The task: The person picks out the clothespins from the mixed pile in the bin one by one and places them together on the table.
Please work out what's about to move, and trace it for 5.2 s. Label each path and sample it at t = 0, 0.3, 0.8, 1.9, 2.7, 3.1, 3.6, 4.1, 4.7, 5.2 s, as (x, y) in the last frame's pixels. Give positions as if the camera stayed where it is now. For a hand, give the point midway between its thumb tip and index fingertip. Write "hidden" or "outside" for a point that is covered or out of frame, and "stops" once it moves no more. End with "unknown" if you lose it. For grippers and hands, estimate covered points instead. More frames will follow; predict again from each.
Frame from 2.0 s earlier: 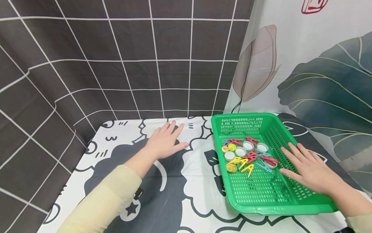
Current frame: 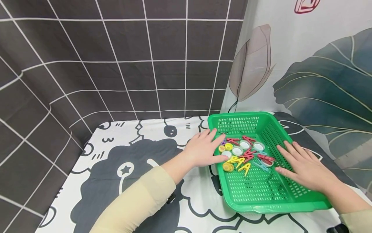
yellow clothespin: (245, 168) (245, 168) (245, 168) hidden hidden hidden hidden (251, 178) (251, 182) (256, 179)
left hand: (230, 146) (240, 152) (255, 162) (268, 169) (266, 174) (266, 175) (258, 171) (258, 181) (255, 182) (260, 180)

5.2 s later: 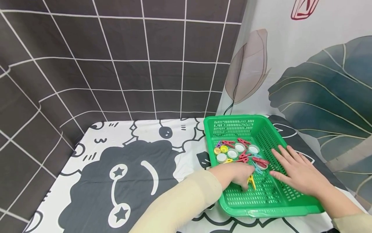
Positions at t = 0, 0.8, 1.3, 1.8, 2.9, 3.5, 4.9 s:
yellow clothespin: (251, 181) (251, 169) (244, 157) (237, 148) (205, 139) (186, 138) (127, 148)
left hand: (256, 183) (256, 171) (248, 158) (240, 148) (210, 140) (191, 140) (131, 150)

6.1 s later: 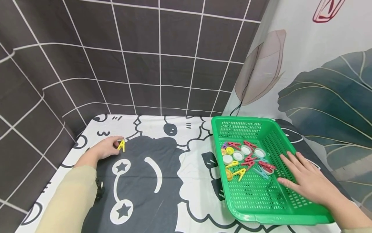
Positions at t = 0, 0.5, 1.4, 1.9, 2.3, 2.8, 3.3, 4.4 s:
left hand: (122, 146) (128, 134) (197, 133) (229, 140) (248, 146) (257, 150) (261, 162) (259, 173)

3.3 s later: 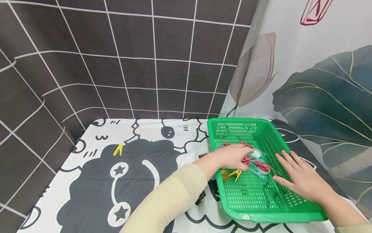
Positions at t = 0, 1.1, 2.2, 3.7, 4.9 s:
yellow clothespin: (236, 174) (236, 174) (239, 181) (248, 179) (256, 170)
left hand: (255, 161) (254, 172) (246, 181) (252, 183) (261, 174)

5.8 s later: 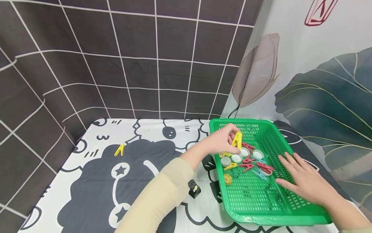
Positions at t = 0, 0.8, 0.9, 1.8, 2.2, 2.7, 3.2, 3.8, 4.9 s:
yellow clothespin: (237, 140) (200, 135) (198, 136) (165, 139) (154, 144) (144, 147) (142, 148) (143, 147) (141, 150)
left hand: (243, 143) (205, 137) (201, 138) (169, 141) (157, 146) (147, 150) (144, 151) (146, 147) (194, 138)

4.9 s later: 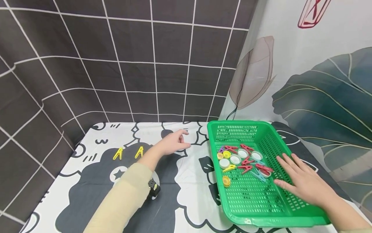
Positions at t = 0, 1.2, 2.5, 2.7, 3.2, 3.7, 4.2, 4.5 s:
left hand: (192, 139) (235, 138) (273, 135) (272, 135) (274, 138) (272, 142) (274, 149) (270, 155)

